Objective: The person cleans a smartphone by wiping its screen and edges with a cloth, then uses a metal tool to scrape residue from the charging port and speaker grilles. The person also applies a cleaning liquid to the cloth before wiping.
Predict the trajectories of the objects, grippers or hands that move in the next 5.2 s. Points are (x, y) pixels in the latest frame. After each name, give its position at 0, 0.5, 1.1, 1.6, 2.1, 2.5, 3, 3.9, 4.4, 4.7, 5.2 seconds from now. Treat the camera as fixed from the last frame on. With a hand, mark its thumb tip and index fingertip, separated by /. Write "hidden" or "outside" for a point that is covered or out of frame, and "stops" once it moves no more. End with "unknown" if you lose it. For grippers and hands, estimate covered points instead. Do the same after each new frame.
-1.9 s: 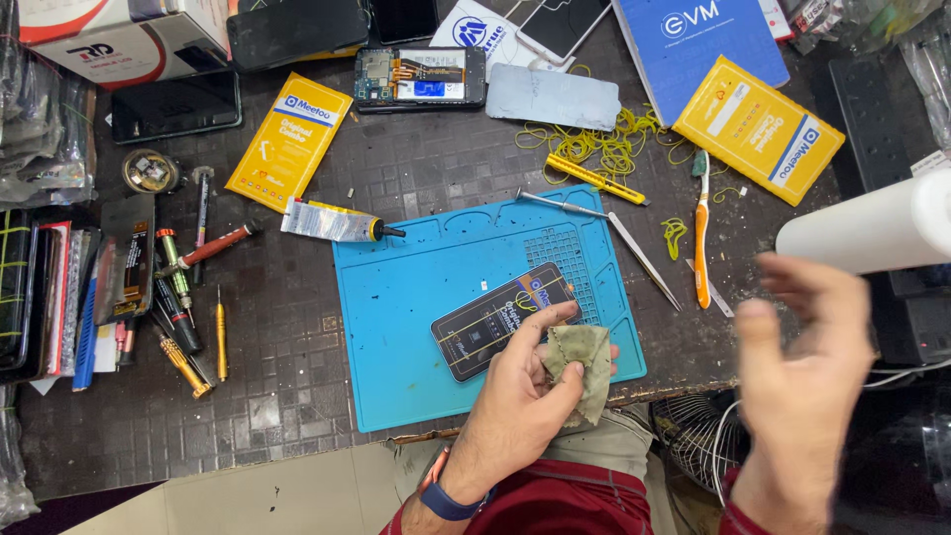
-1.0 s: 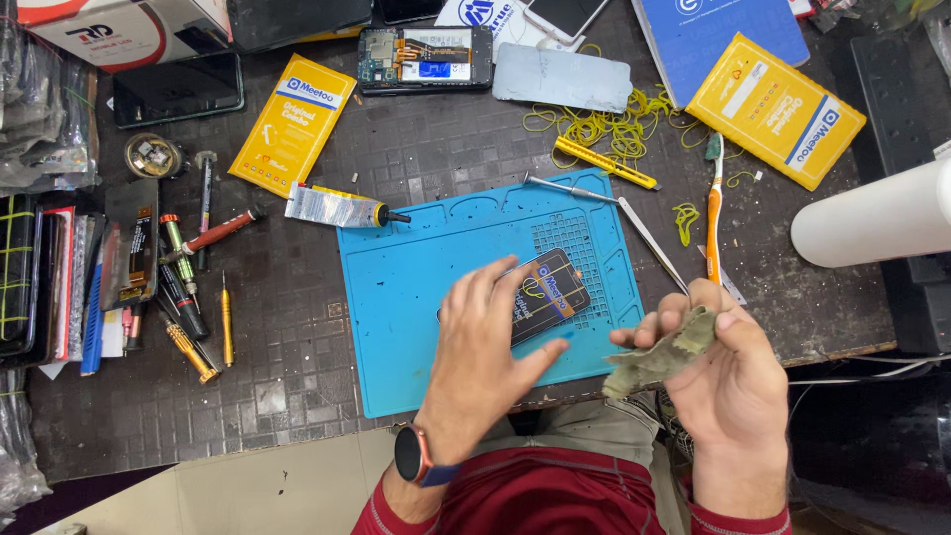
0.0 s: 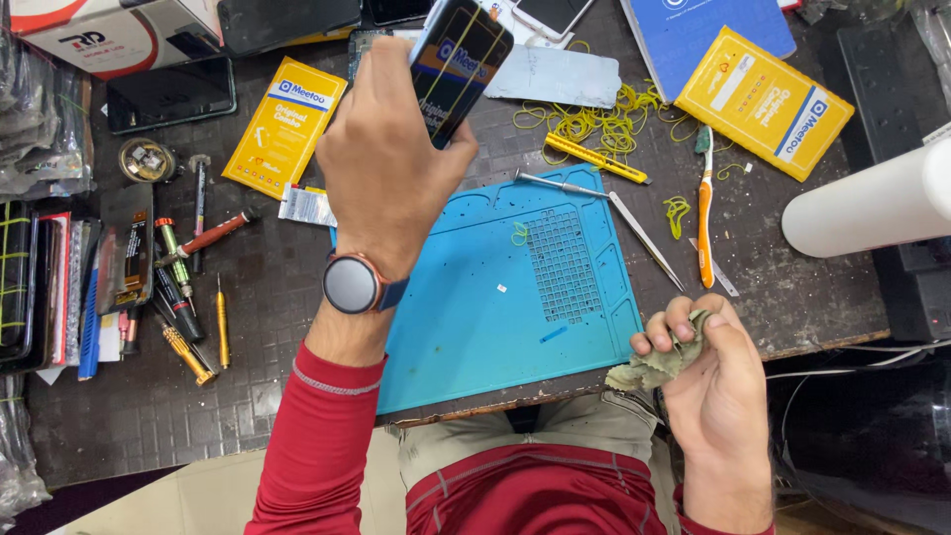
light blue smartphone with printed screen film: (450, 77) (522, 286) (509, 291) (509, 295) (507, 296) (509, 299) (505, 295) (512, 301) (500, 296) (511, 300) (500, 297)
olive green cloth: (660, 358) (641, 338) (540, 322) (543, 319) (540, 303) (542, 296) (541, 321) (542, 227) (538, 349) (546, 256) (536, 368)
left hand: (467, 125)/(418, 65) (533, 255)/(543, 236) (517, 267)/(514, 247) (528, 276)/(513, 251) (522, 273)/(512, 248) (526, 278)/(513, 247) (520, 274)/(508, 243) (530, 286)/(520, 249) (518, 278)/(504, 241) (532, 286)/(519, 247) (515, 278)/(508, 253)
right hand: (710, 317)/(702, 328) (667, 306)/(670, 313) (552, 339)/(547, 318) (555, 333)/(551, 319) (554, 323)/(548, 307) (554, 313)/(550, 301) (555, 331)/(548, 318) (558, 243)/(552, 227) (552, 353)/(546, 339) (558, 271)/(554, 258) (555, 375)/(549, 363)

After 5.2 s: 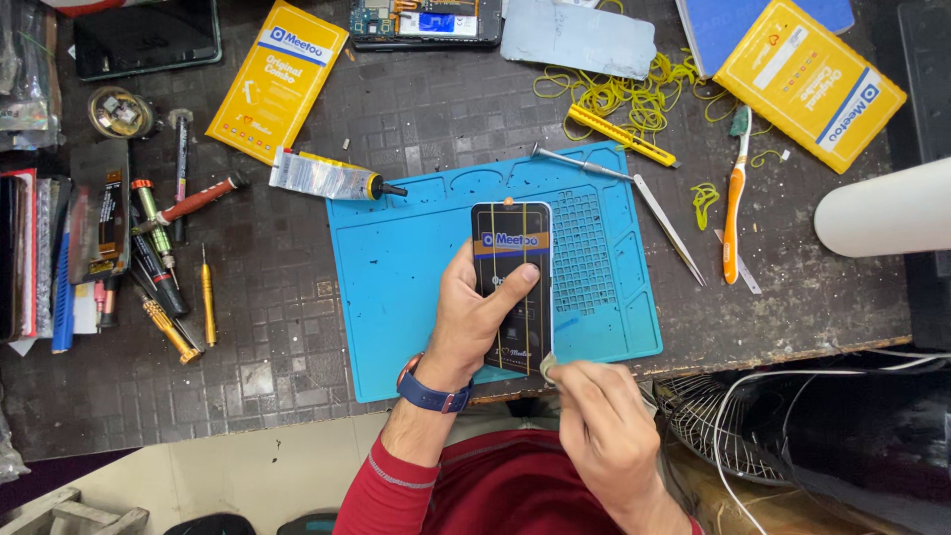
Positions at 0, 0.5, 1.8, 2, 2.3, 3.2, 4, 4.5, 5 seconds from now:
light blue smartphone with printed screen film: (513, 288) (500, 290) (492, 293) (483, 299) (476, 299) (467, 293) (488, 305) stops
olive green cloth: (548, 367) (578, 379) (565, 374) (509, 374) (489, 381) (466, 326) (480, 264) (477, 290) (481, 275)
left hand: (530, 269)/(523, 238) (510, 266)/(516, 243) (438, 249)/(528, 228) (442, 257)/(507, 237) (444, 261)/(494, 238) (432, 259)/(490, 235) (459, 268)/(511, 239) (451, 268)/(505, 234) (458, 274)/(512, 228)
right hand: (568, 374)/(564, 364) (595, 386)/(595, 376) (568, 380)/(575, 371) (518, 385)/(523, 374) (498, 388)/(502, 377) (480, 335)/(481, 326) (487, 264)/(489, 256) (484, 291)/(487, 285) (493, 280)/(495, 274)

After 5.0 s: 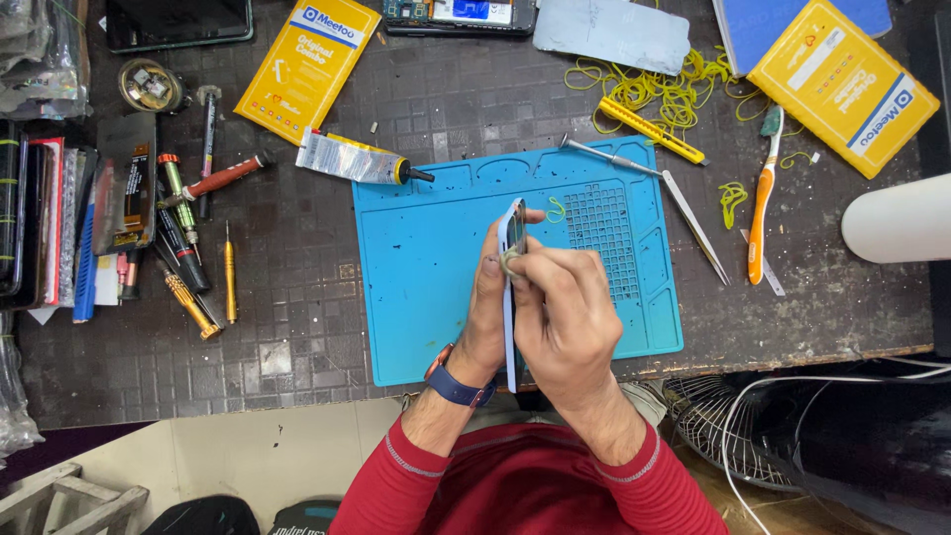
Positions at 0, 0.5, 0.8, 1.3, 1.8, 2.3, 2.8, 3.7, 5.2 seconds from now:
olive green cloth: (510, 262) (508, 260) (516, 271) (506, 337) (513, 251) (510, 275) (507, 292) (509, 357) (521, 397)
right hand: (521, 268)/(525, 261) (515, 264)/(519, 257) (523, 270)/(528, 263) (516, 344)/(518, 338) (522, 257)/(527, 252) (520, 273)/(521, 267) (514, 287)/(516, 284) (519, 354)/(518, 349) (531, 410)/(529, 399)

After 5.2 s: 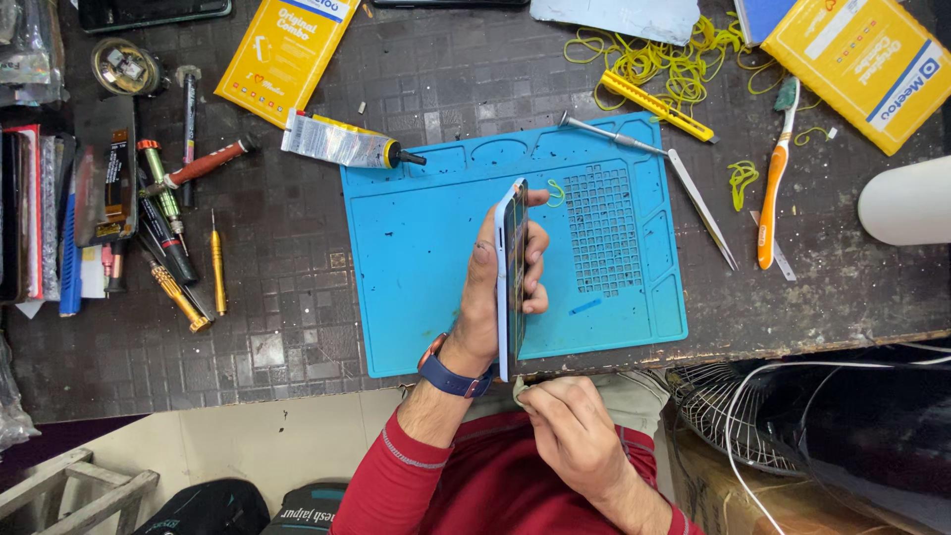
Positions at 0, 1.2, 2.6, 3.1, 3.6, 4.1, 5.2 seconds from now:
light blue smartphone with printed screen film: (511, 279) (507, 303) (540, 324) (563, 322) (566, 307) (550, 298) (546, 322)
olive green cloth: (520, 391) (573, 405) (809, 166) stops
left hand: (476, 244)/(540, 196) (418, 248)/(538, 200) (467, 258)/(550, 238) (488, 268)/(590, 278) (486, 297)/(565, 308) (608, 305)/(562, 225) (593, 367)/(581, 241)
right hand: (531, 400)/(528, 390) (561, 402)/(578, 402) (595, 384)/(614, 354) (583, 351)/(621, 338) (584, 333)/(627, 322) (580, 355)/(626, 293) (712, 226)/(722, 201)

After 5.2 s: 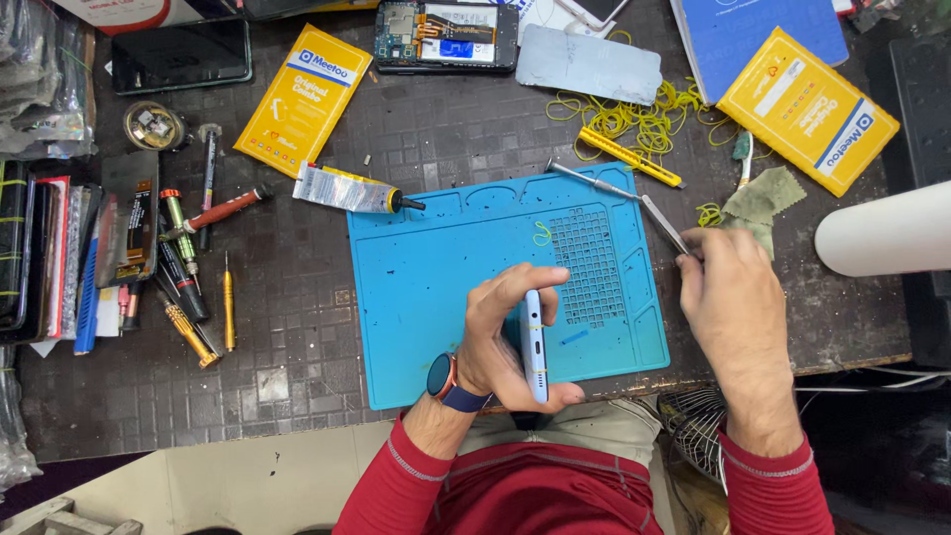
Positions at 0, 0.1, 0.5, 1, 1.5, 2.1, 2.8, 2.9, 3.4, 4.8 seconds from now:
metal tweezers: (666, 227) (676, 219) (703, 282) (653, 275) (624, 268) (600, 436) (579, 411) (581, 410) (714, 316) (634, 336)
slim silver screwdriver: (593, 181) (594, 173) (527, 159) (515, 128) stops
left hand: (580, 387)/(563, 272) (580, 385)/(566, 271) (583, 389)/(565, 256) (584, 389)/(571, 255) (583, 385)/(572, 254) (575, 372)/(571, 266) (581, 376)/(569, 268) (582, 378)/(570, 268) (583, 379)/(570, 269) (587, 378)/(574, 276)
right hand: (682, 256)/(689, 234) (697, 254)/(707, 235) (646, 319)/(666, 280) (608, 323)/(613, 288) (592, 325)/(594, 283) (565, 392)/(580, 387) (561, 400)/(585, 429) (560, 401)/(589, 432) (638, 345)/(662, 317) (583, 347)/(591, 321)

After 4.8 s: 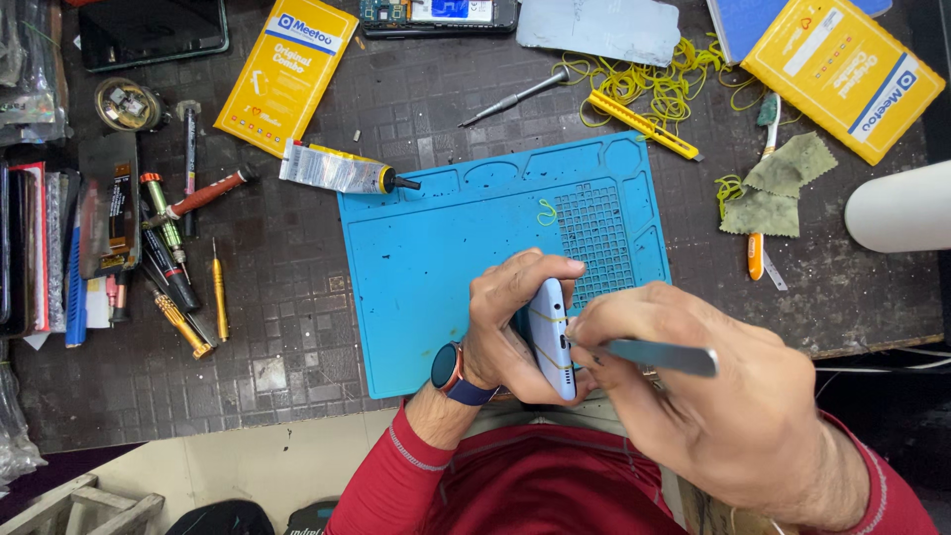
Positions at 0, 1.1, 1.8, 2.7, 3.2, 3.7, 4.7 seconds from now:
metal tweezers: (646, 354) (650, 433) (698, 322) (644, 451) (610, 458) (606, 445) (690, 326)
left hand: (594, 373)/(580, 265) (590, 361)/(570, 253) (590, 367)/(573, 258) (592, 362)/(566, 251) (580, 358)/(570, 252) (586, 360)/(572, 250) (595, 369)/(575, 253)
right hand: (588, 349)/(598, 323) (585, 387)/(621, 398) (600, 338)/(605, 315) (572, 373)/(577, 351) (575, 391)/(586, 394) (576, 390)/(598, 400) (602, 345)/(603, 319)

